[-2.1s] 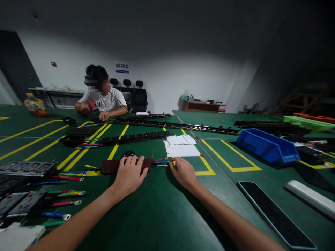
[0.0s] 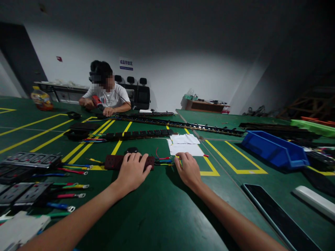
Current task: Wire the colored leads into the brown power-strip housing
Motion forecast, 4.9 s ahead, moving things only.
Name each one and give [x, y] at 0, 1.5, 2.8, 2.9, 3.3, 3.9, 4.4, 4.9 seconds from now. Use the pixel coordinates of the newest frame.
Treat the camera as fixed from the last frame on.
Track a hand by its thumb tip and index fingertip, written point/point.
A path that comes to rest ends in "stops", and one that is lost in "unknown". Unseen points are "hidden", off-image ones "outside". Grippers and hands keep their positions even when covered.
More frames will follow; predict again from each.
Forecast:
right hand: [176, 158]/[176, 156] [174, 160]/[175, 163] [174, 160]/[176, 164] [174, 160]/[175, 164] [175, 160]/[173, 162] [172, 163]/[170, 164] stops

